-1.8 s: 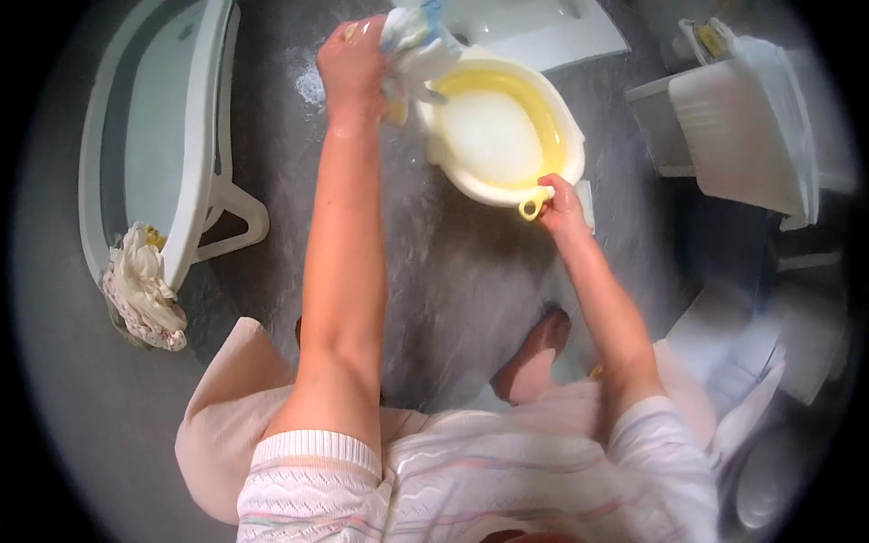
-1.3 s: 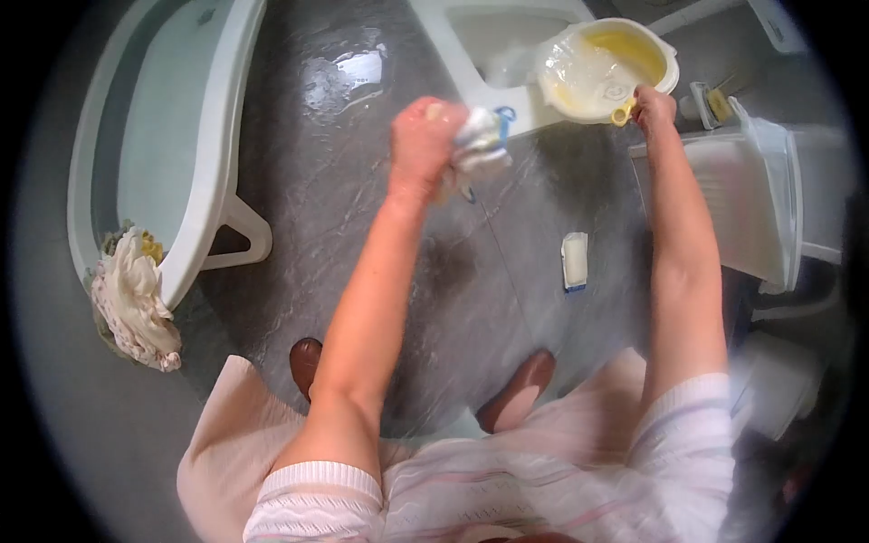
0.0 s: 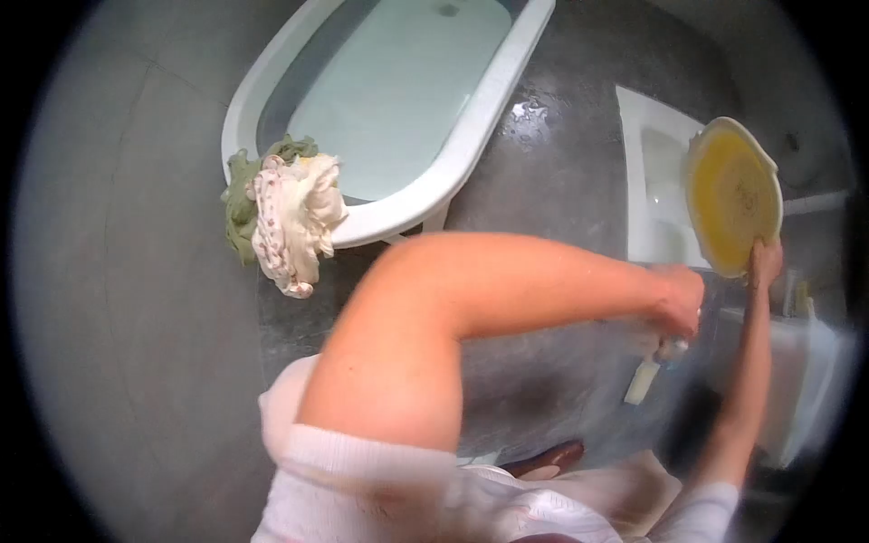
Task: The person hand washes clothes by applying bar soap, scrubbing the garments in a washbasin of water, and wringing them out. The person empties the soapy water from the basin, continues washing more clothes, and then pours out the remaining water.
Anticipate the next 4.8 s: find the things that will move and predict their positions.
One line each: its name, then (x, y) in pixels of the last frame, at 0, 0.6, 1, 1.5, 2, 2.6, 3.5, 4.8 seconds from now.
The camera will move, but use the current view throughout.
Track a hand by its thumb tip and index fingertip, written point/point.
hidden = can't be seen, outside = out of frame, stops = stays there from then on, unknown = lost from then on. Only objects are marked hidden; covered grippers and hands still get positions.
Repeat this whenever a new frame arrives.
yellow and white washbasin: (733, 197) (432, 5) (418, 13) (380, 67) (349, 90) (390, 23) (588, 258) (583, 276)
white cloth with blue trim: (668, 343) (468, 289) (364, 278) (341, 276) (344, 314) (402, 319) (520, 319) (565, 255)
left hand: (680, 331)/(673, 320) (493, 258)/(493, 254) (390, 249)/(399, 248) (371, 245)/(385, 242) (366, 283)/(381, 277) (427, 289)/(432, 284) (546, 328)/(536, 309) (304, 238)/(271, 210)
right hand: (762, 236)/(768, 229) (489, 3)/(498, 4) (456, 22)/(470, 16) (423, 84)/(429, 84) (400, 107)/(408, 105) (453, 55)/(463, 54) (611, 321)/(612, 303) (582, 278)/(581, 252)

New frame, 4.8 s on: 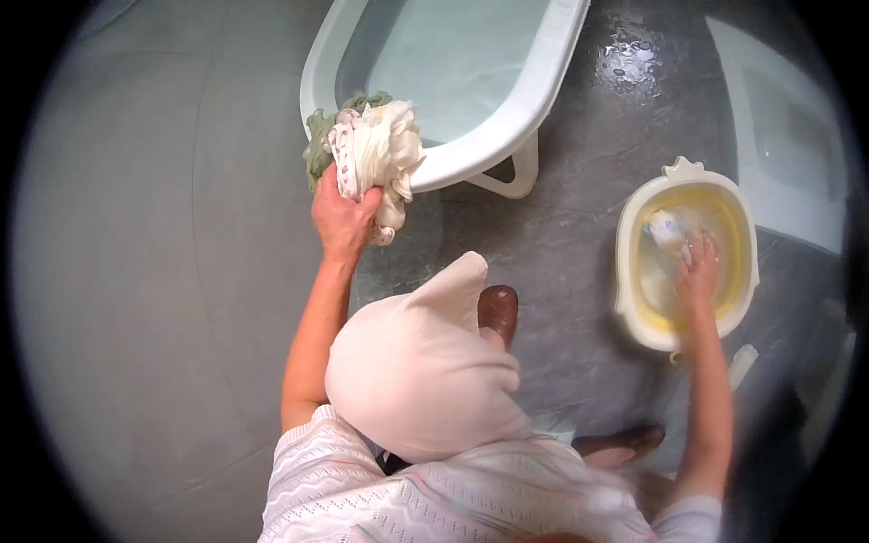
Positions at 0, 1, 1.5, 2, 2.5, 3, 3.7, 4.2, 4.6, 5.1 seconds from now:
white cloth with blue trim: (669, 233) hidden hidden (667, 308) hidden hidden hidden hidden hidden hidden
pink patterned bib: (348, 160) (767, 329) (710, 210) (706, 199) hidden hidden hidden hidden hidden (711, 246)
cream white garment: (388, 152) (839, 338) (686, 241) (701, 246) (704, 271) (699, 246) (706, 279) (708, 236) (724, 253) (720, 308)
yellow garment: hidden hidden (753, 251) (749, 263) (758, 282) (738, 326) stops
right hand: (684, 264)/(687, 234) (745, 233)/(730, 211) (702, 262)/(730, 237) (718, 241)/(719, 239) (721, 259)/(719, 259) (685, 261)/(708, 231) (714, 273)/(718, 267) (695, 272)/(713, 246) (725, 261)/(731, 230) (734, 241)/(734, 222)

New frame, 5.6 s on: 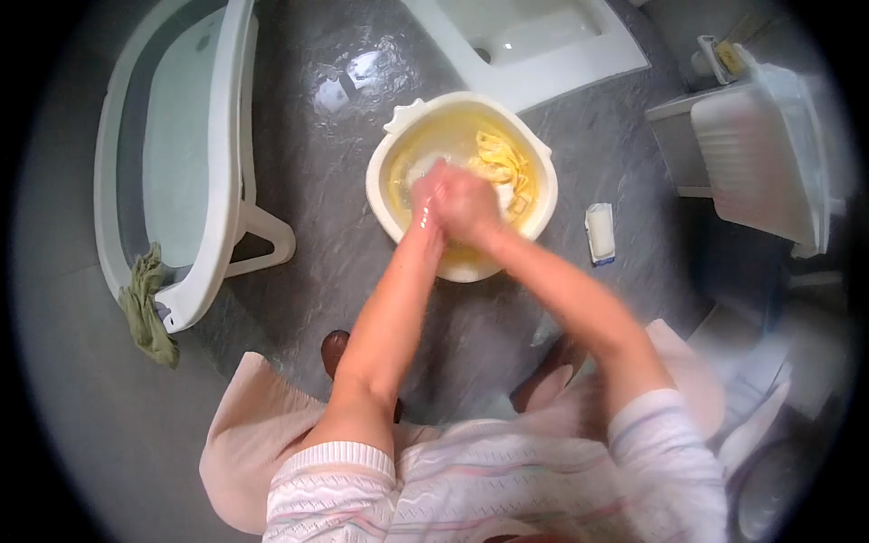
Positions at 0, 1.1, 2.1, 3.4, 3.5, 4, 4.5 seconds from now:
pink patterned bib: hidden (455, 178) (464, 143) (430, 167) (431, 165) (438, 155) (441, 184)
left hand: (442, 160)/(457, 163) (440, 157)/(445, 161) (429, 132)/(439, 119) (427, 145)/(434, 140) (431, 149)/(442, 146) (423, 136)/(433, 139) (424, 144)/(435, 141)
right hand: (446, 166)/(451, 169) (465, 144)/(469, 142) (495, 148)/(479, 134) (406, 182)/(413, 176) (424, 161)/(429, 163) (459, 134)/(461, 137) (428, 149)/(432, 151)

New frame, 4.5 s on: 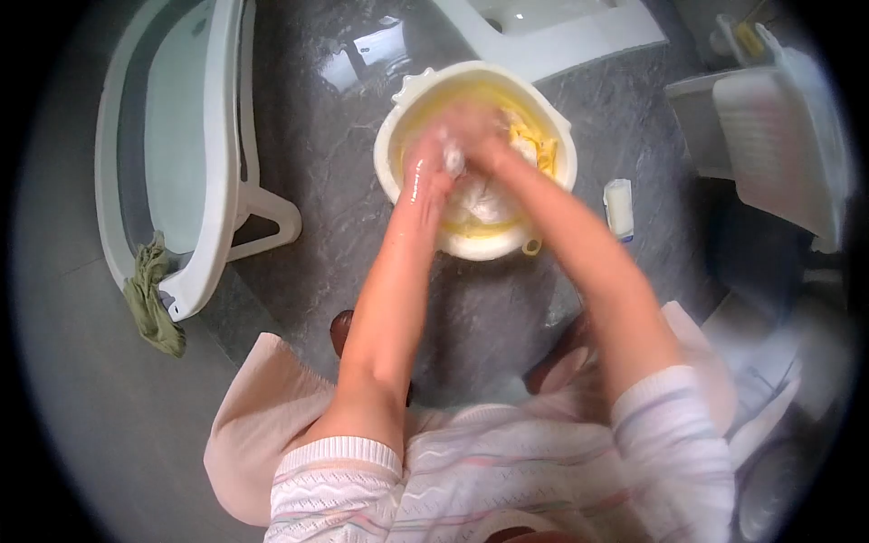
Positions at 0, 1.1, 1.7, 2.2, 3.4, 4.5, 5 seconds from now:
pink patterned bib: (452, 157) (449, 138) hidden hidden (137, 227) (177, 290) (177, 290)
cream white garment: (485, 197) (485, 197) (485, 197) (485, 197) (485, 197) (479, 128) (473, 152)
left hand: (434, 116)/(445, 113) (428, 118)/(448, 120) (430, 112)/(461, 107) (550, 152)/(535, 164) (137, 243)/(132, 227) (462, 158)/(446, 138) (454, 123)/(467, 116)
right hand: (438, 121)/(443, 123) (456, 127)/(460, 129) (440, 115)/(445, 129) (508, 112)/(486, 111) (439, 139)/(438, 146) (515, 113)/(510, 107) (474, 145)/(474, 125)

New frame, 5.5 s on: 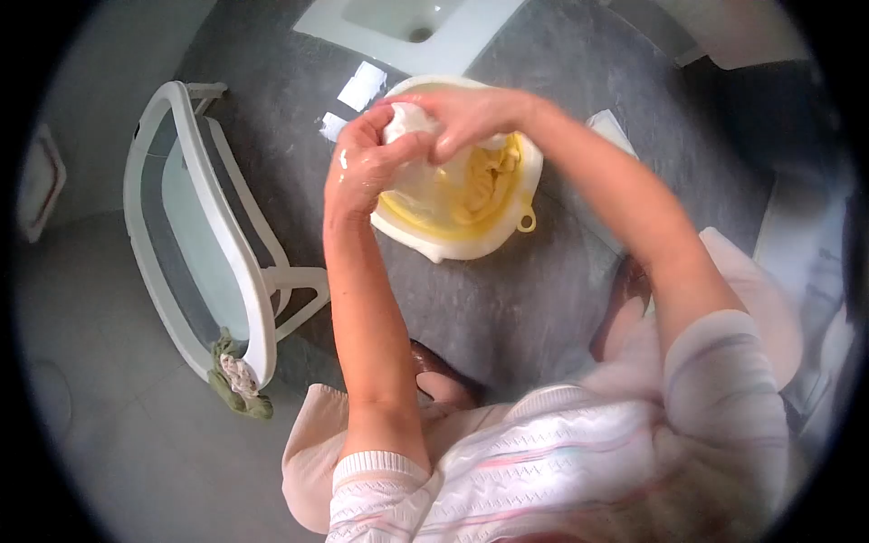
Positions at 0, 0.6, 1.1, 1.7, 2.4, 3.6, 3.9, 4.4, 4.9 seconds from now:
cream white garment: (414, 140) (456, 150) (409, 169) (423, 155) (420, 122) (411, 161) (428, 149) (441, 165) (430, 126)
left hand: (424, 140)/(417, 120) (431, 165)/(415, 147) (388, 153)/(397, 141) (380, 156)/(381, 141) (358, 147)/(357, 121) (388, 163)/(401, 154) (419, 157)/(397, 148) (389, 159)/(396, 150) (375, 162)/(412, 168)
right hand: (428, 148)/(390, 118) (430, 159)/(423, 151) (390, 169)/(387, 153) (409, 149)/(408, 146) (453, 132)/(425, 100) (398, 178)/(397, 161) (433, 146)/(431, 132) (414, 147)/(416, 136) (398, 128)/(381, 123)

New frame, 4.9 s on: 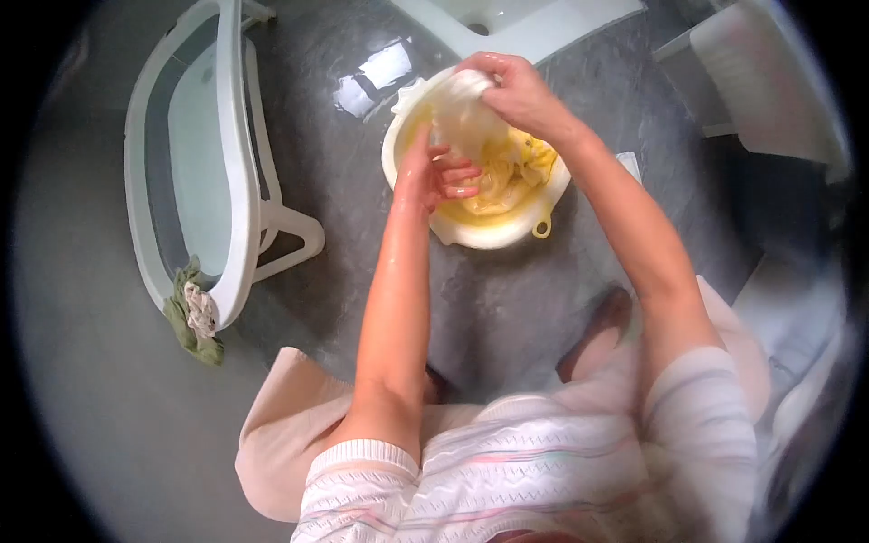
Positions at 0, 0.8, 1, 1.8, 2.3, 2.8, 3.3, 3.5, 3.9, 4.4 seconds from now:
cream white garment: (466, 113) (530, 138) (528, 142) (533, 133) (522, 149) (322, 126) (203, 332) (218, 331) (223, 333) (222, 346)
yellow garment: (513, 170) (513, 170) (513, 170) (513, 170) (513, 170) (513, 170) (513, 170) (513, 170) (463, 183) (469, 180)
left hand: (427, 122)/(453, 141) (486, 133)/(520, 112) (475, 122)/(525, 106) (547, 143)/(555, 121) (549, 168)/(539, 154) (358, 79)/(330, 82) (198, 317)/(179, 305) (200, 314)/(184, 299) (201, 296)/(189, 282) (257, 212)/(255, 181)
right hand: (474, 94)/(457, 84) (554, 104)/(510, 93) (558, 78)/(529, 67) (559, 68)/(511, 49) (491, 112)/(493, 107) (452, 137)/(437, 129) (462, 153)/(452, 139) (489, 162)/(486, 135) (482, 156)/(477, 130) (489, 161)/(489, 137)

